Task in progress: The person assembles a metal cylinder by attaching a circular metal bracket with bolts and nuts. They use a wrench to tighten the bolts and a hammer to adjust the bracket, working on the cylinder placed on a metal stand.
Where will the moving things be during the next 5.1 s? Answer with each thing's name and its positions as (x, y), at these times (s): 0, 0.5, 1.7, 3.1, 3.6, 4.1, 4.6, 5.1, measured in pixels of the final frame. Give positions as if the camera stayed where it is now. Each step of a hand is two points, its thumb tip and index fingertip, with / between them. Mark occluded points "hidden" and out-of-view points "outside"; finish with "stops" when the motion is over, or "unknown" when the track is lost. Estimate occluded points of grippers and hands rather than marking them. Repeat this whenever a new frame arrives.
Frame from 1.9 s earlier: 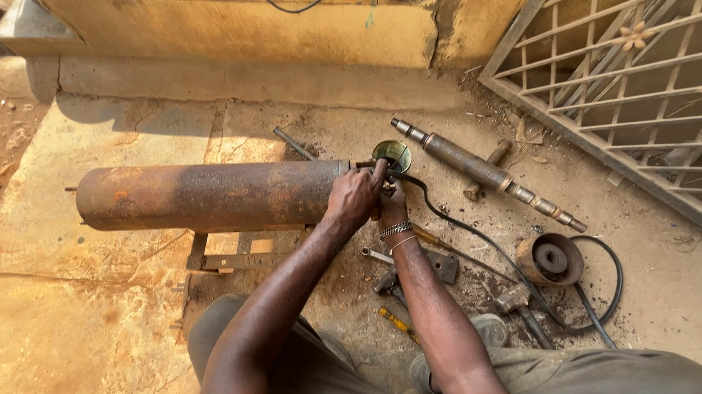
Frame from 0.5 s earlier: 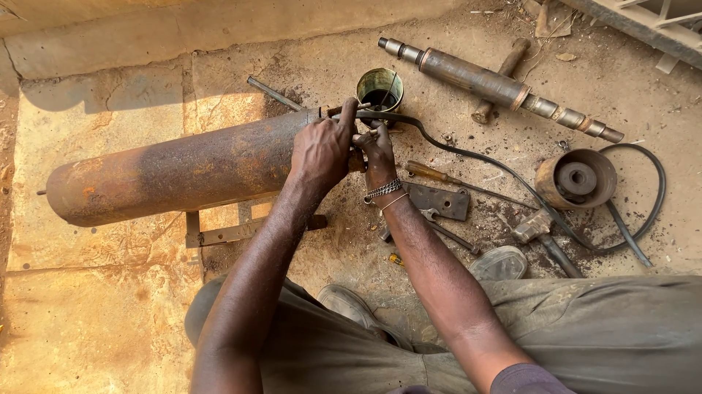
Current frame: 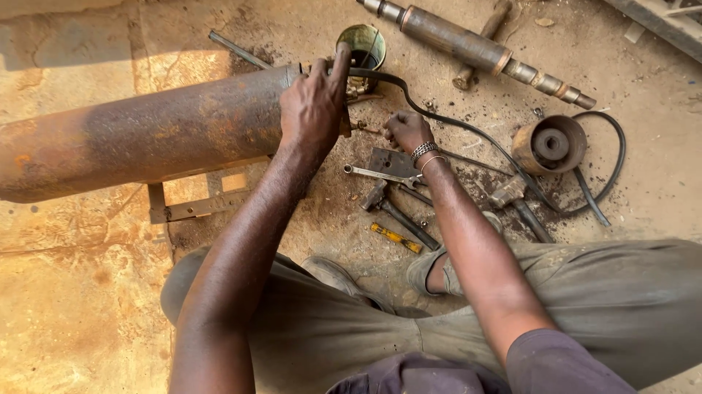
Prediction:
silver combination wrench: (383, 175) (375, 173) (424, 106) (341, 157) (333, 102) (318, 128) (330, 148) (343, 109)
left hand: (319, 94)/(336, 40) (335, 99)/(349, 38) (356, 73)/(350, 27) (333, 144)/(325, 54) (352, 137)/(327, 53) (333, 148)/(325, 57) stops
right hand: (379, 117)/(377, 124) (398, 180)/(389, 161) (445, 69)/(424, 86) (358, 142)/(362, 132) (378, 88)/(380, 84) (340, 115)/(343, 114) (351, 141)/(354, 136) (379, 95)/(377, 92)

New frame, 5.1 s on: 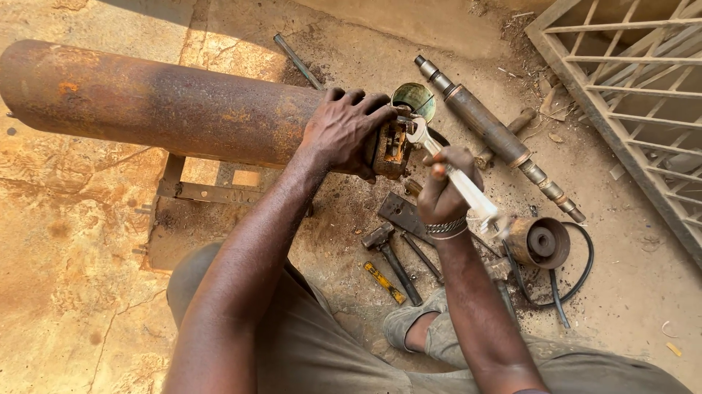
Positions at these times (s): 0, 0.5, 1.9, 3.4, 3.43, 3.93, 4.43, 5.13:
silver combination wrench: (457, 177) (399, 200) (395, 195) (427, 195) (419, 197) (444, 129) (436, 120) (430, 104)
right hand: (440, 161)/(434, 156) (390, 186)/(394, 179) (386, 175)/(386, 169) (426, 184)/(415, 188) (415, 190)/(408, 191) (442, 102)/(421, 121) (416, 136)/(411, 148) (402, 105)/(407, 99)

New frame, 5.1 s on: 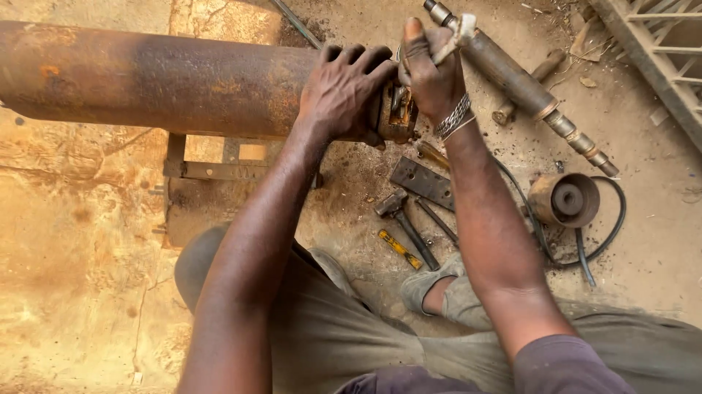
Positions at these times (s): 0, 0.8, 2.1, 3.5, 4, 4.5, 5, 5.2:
rusty metal cylinder with end bracket: (192, 86) (197, 85) (204, 87) (203, 87) (207, 92) (207, 87) stops
silver combination wrench: (441, 53) (477, 97) (406, 165) (416, 162) (433, 164) (468, 80) (469, 63) (471, 123)
left hand: (373, 144)/(391, 53) (376, 141)/(392, 57) (381, 153)/(398, 56) (380, 154)/(401, 59) stops
right hand: (409, 56)/(414, 49) (455, 61)/(432, 83) (400, 180)/(401, 177) (408, 145)/(409, 154) (426, 164)/(421, 164) (451, 49)/(434, 78) (441, 50)/(422, 80) (469, 94)/(445, 111)

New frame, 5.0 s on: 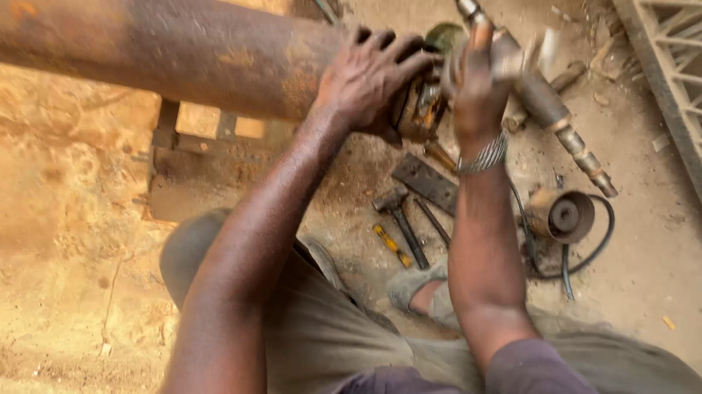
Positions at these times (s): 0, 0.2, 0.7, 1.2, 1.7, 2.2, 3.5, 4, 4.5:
rusty metal cylinder with end bracket: (208, 57) (211, 52) (208, 53) (197, 46) (197, 47) (193, 47) (221, 61) (243, 69) (249, 62)
silver combination wrench: (499, 68) (492, 132) (489, 58) (423, 167) (437, 173) (491, 119) (457, 205) (471, 217) (471, 217)
small dark-handled hammer: (401, 220) (401, 220) (401, 220) (401, 220) (401, 220) (401, 220) (401, 220) (399, 213) (427, 149)
left hand: (392, 142)/(433, 50) (387, 141)/(433, 52) (393, 147)/(429, 54) (389, 144)/(430, 56) (385, 144)/(425, 57) (384, 145)/(424, 51) (421, 102)/(416, 42) (399, 100)/(407, 44) (392, 103)/(409, 33)
right hand: (477, 51)/(450, 81) (501, 105)/(469, 118) (468, 41)/(442, 70) (425, 142)/(414, 148) (446, 162)/(427, 164) (503, 84)/(469, 95) (417, 198)/(437, 168) (373, 206)/(383, 190) (397, 147)/(417, 130)

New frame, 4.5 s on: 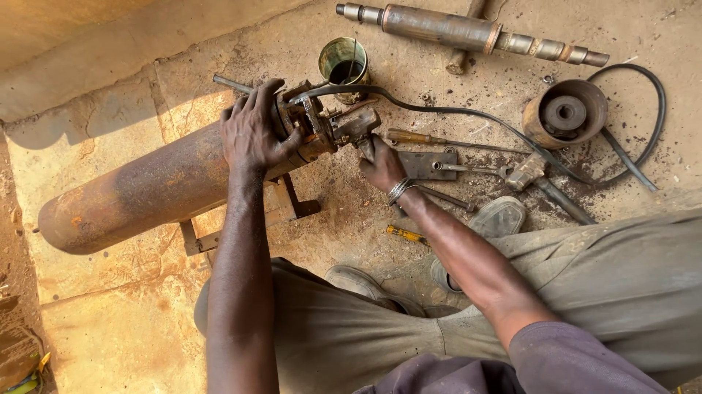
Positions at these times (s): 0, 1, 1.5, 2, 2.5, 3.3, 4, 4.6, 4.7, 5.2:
rusty metal cylinder with end bracket: (181, 173) (176, 178) (173, 180) (170, 182) (177, 178) (198, 168) (193, 167) (176, 177) (173, 179) (168, 182)
small dark-handled hammer: (364, 142) (365, 135) (366, 131) (365, 129) (388, 202) (400, 198) (407, 201) stops
left hand: (300, 131)/(279, 78) (298, 134)/(290, 95) (306, 130)/(288, 86) (307, 128)/(287, 78) (308, 111)/(296, 59) (316, 110)/(312, 57) (318, 136)/(314, 88) (269, 95)/(253, 74) (265, 93)/(250, 79) (268, 86)/(254, 84)
right hand: (362, 152)/(372, 128) (366, 150)/(375, 143) (370, 151)/(374, 141) (366, 149)/(372, 143) (382, 211)/(388, 202) (398, 188)/(405, 180) (433, 101)/(430, 97) (334, 166)/(335, 160) (332, 155)/(333, 155) (322, 142)/(326, 142)

